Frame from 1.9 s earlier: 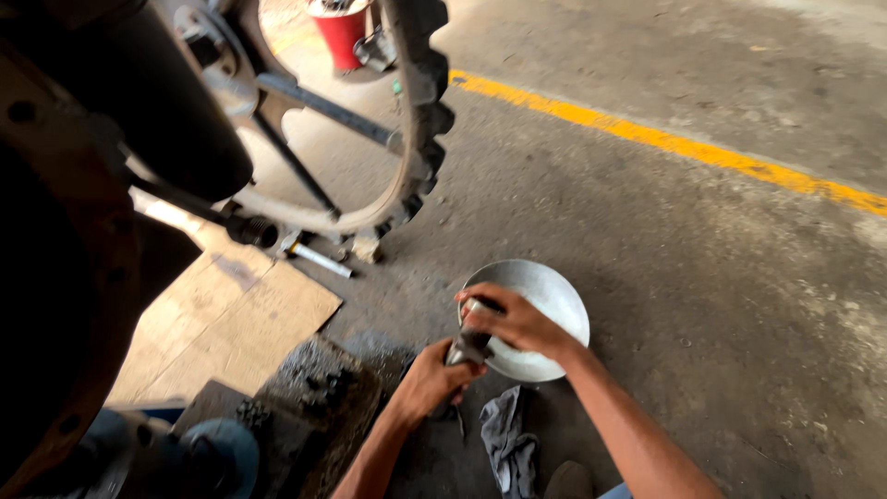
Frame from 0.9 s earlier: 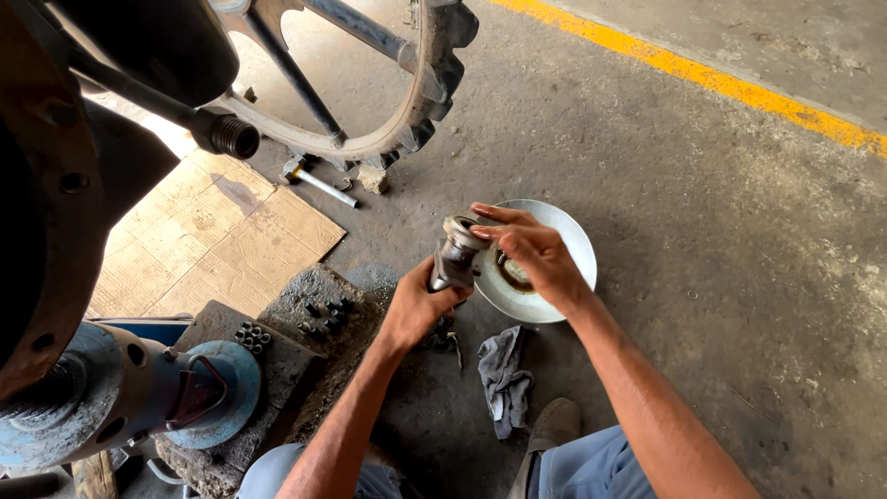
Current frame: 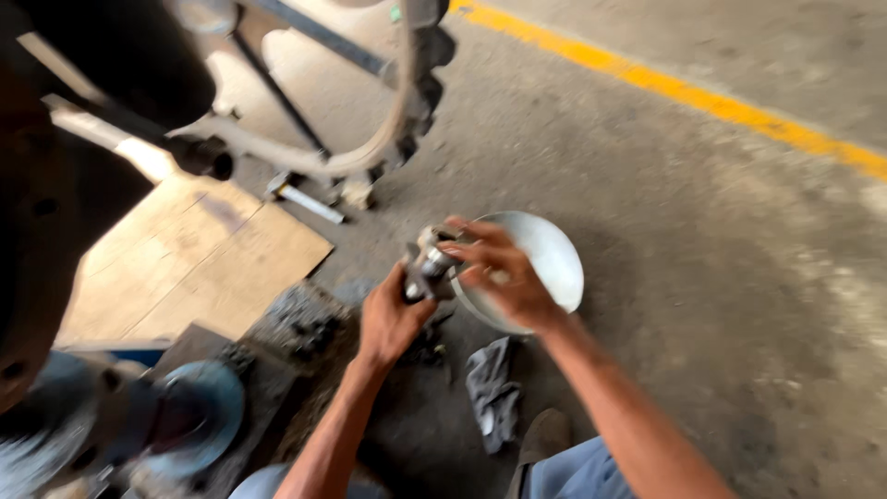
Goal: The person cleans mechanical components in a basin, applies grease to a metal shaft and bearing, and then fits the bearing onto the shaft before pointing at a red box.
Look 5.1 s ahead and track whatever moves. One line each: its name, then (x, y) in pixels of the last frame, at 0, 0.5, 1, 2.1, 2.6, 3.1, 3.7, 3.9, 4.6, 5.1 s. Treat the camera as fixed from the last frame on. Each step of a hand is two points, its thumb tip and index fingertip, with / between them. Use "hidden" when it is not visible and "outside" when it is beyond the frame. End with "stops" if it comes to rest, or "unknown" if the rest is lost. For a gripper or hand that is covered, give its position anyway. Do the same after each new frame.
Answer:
flanged metal shaft with bearing: (425, 270) (433, 272) (412, 269) (417, 270) (421, 268) (418, 268) (421, 265) (416, 260) (428, 272) (387, 295)
left hand: (430, 301)/(414, 280) (440, 297)/(420, 280) (428, 291)/(411, 270) (425, 301)/(412, 260) (428, 302)/(410, 256) (435, 294)/(416, 257) (431, 285)/(419, 248) (430, 281)/(416, 261) (439, 269)/(441, 273) (388, 291)/(416, 285)
right hand: (466, 276)/(448, 255) (464, 273)/(454, 223) (482, 255)/(463, 236) (469, 276)/(447, 253) (467, 270)/(457, 240) (462, 283)/(448, 249) (468, 258)/(466, 243) (475, 258)/(469, 246) (488, 241)/(482, 226) (543, 311)/(528, 293)

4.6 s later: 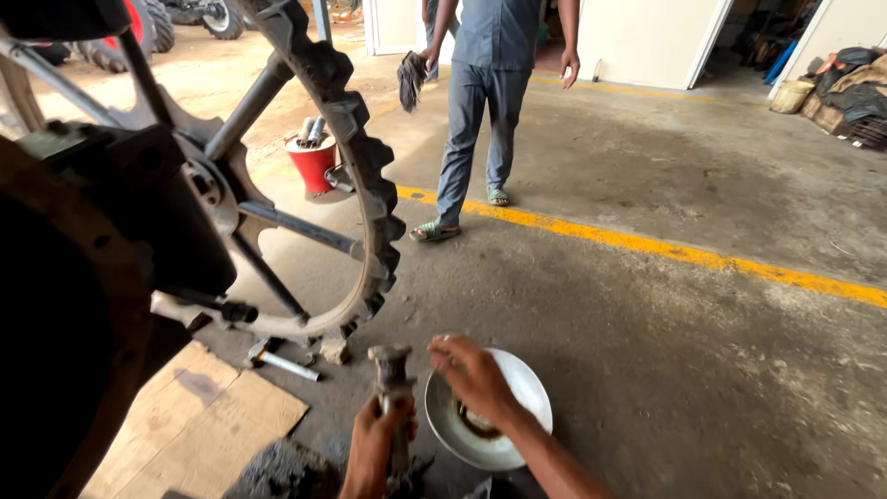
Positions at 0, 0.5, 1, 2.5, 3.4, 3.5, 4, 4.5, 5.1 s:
flanged metal shaft with bearing: (395, 398) (359, 421) (333, 424) hidden (454, 458) (457, 454) (458, 467) (461, 477) (453, 467)
left hand: (403, 394)/(407, 398) (358, 417)/(382, 408) (349, 420)/(354, 405) unknown
right hand: (434, 360)/(432, 349) (482, 407)/(471, 396) (483, 407)/(473, 395) (465, 456)/(481, 418) (478, 401)/(472, 388) (481, 400)/(472, 390) (473, 411)/(461, 406) (469, 413)/(458, 409) (474, 407)/(464, 396)

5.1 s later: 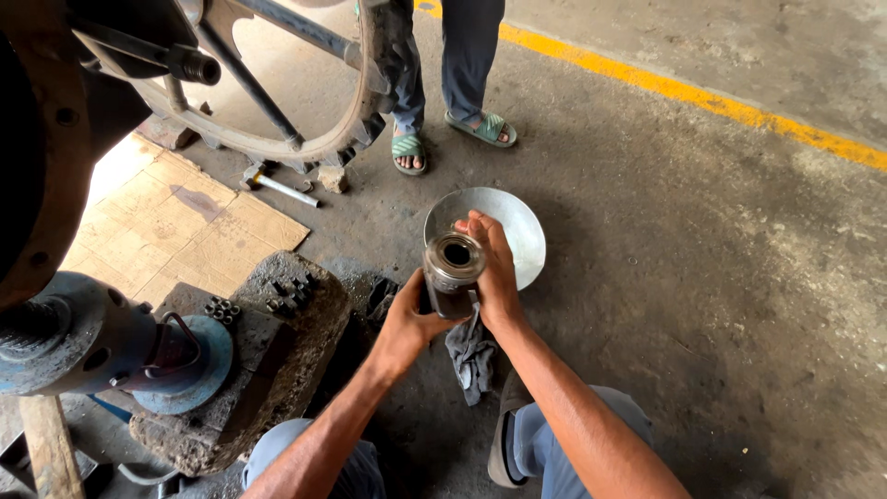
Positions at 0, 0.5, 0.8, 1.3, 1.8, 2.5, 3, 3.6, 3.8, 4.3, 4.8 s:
flanged metal shaft with bearing: (452, 277) (417, 256) (415, 257) (445, 251) (454, 259) (428, 273) (411, 279) (394, 269) (397, 271) (410, 265) (389, 253)
left hand: (468, 317)/(448, 264) (439, 293)/(425, 248) (433, 295)/(420, 256) (441, 297)/(445, 255) (439, 274)/(413, 223) (441, 284)/(420, 250) (375, 282)/(362, 262) (362, 276)/(348, 253) (363, 278)/(349, 257) (369, 264)/(364, 247) (349, 260)/(351, 260)
right hand: (482, 223)/(470, 216) (499, 219)/(472, 206) (441, 263)/(445, 231) (439, 256)/(444, 230) (447, 280)/(463, 241) (434, 301)/(434, 259) (491, 257)/(496, 223) (437, 295)/(431, 245) (447, 294)/(449, 239) (456, 274)/(457, 235) (468, 248)/(474, 214)

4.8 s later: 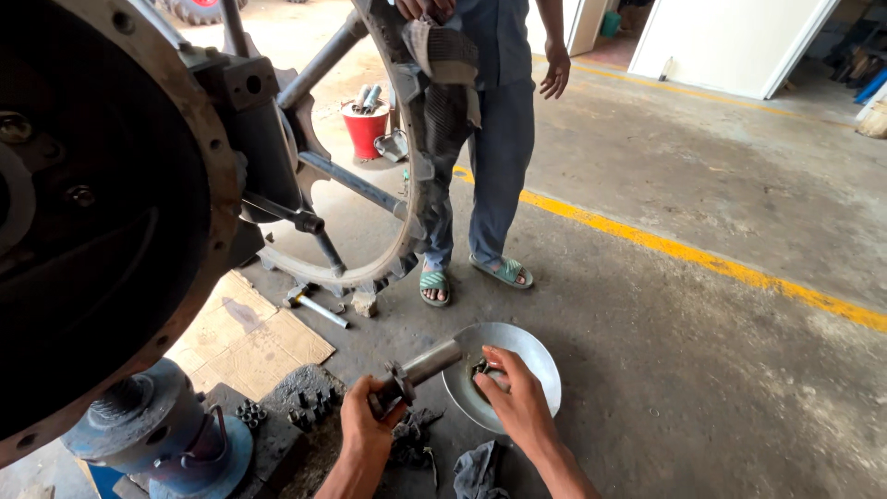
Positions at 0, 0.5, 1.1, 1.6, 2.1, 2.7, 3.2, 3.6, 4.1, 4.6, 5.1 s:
flanged metal shaft with bearing: (410, 377) (433, 373) (471, 397) (447, 392) (381, 403) (447, 397) (437, 393) (453, 422) (442, 403) (436, 390) (457, 396)
left hand: (374, 380)/(375, 380) (389, 384)/(392, 372) (471, 431)/(464, 416) (460, 416)/(462, 412) (395, 397)/(409, 407) (461, 434)/(465, 435) (449, 432)/(459, 436) (461, 458)/(461, 464) (449, 435)/(455, 448) (442, 416)/(450, 427) (455, 437)/(433, 422)
right hand: (481, 376)/(487, 346) (477, 380)/(475, 369) (479, 365)/(478, 365) (471, 374)/(467, 371) (484, 362)/(478, 352) (485, 367)/(464, 365) (485, 411)/(445, 387) (480, 435)/(447, 407) (482, 416)/(451, 390) (478, 411)/(451, 387) (478, 377)/(474, 358)

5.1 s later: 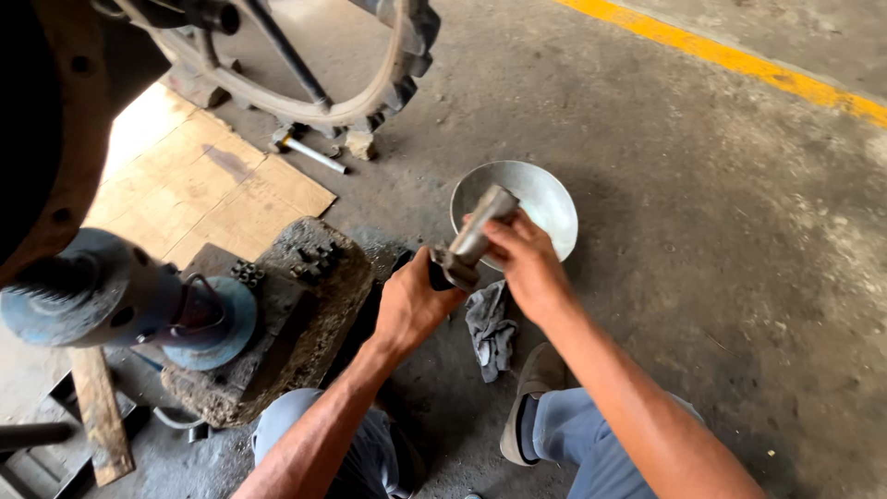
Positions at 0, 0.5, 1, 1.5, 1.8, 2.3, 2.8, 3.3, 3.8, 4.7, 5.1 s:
flanged metal shaft with bearing: (467, 247) (467, 246) (461, 242) (452, 247) (447, 252) (449, 249) (463, 287) (475, 292) (478, 291) (468, 270) (463, 261)
left hand: (465, 288)/(441, 274) (462, 284)/(428, 273) (456, 281)/(422, 273) (440, 279)/(414, 270) (434, 283)/(413, 272) (445, 288)/(422, 272) (448, 307)/(432, 283) (445, 316)/(439, 287) (442, 315)/(440, 287) (442, 295)/(427, 266) (437, 290)/(423, 259)
right hand: (492, 227)/(488, 203) (478, 241)/(470, 216) (470, 242)/(468, 220) (509, 224)/(504, 216) (473, 240)/(458, 220) (498, 244)/(470, 208) (472, 289)/(465, 269) (523, 267)/(517, 274) (535, 270)/(521, 267) (533, 246)/(519, 241) (553, 221)/(544, 222)

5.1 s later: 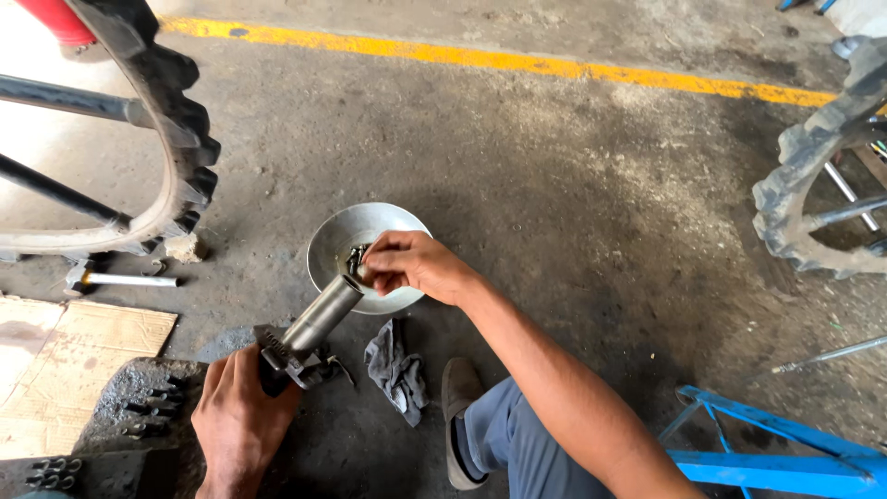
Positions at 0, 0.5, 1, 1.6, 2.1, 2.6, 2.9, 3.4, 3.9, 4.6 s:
flanged metal shaft with bearing: (305, 335) (292, 332) (269, 334) (263, 329) (278, 327) (302, 336) (277, 329) (291, 339) (309, 373) outside
left hand: (290, 377)/(259, 355) (307, 367)/(285, 352) (271, 373)/(308, 367) (260, 367)/(301, 359) (299, 366)/(299, 355) (313, 382)/(306, 357) (295, 372)/(291, 356) (311, 380)/(286, 370) (316, 442)/(309, 406) outside
right hand: (372, 260)/(366, 263) (320, 271)/(297, 262) (284, 340)/(260, 317) (290, 311)/(282, 305) (276, 320)/(282, 303) (343, 234)/(344, 234) (305, 282)/(311, 281) (283, 280)/(281, 274) (289, 265)/(290, 265) (279, 309)/(282, 327)

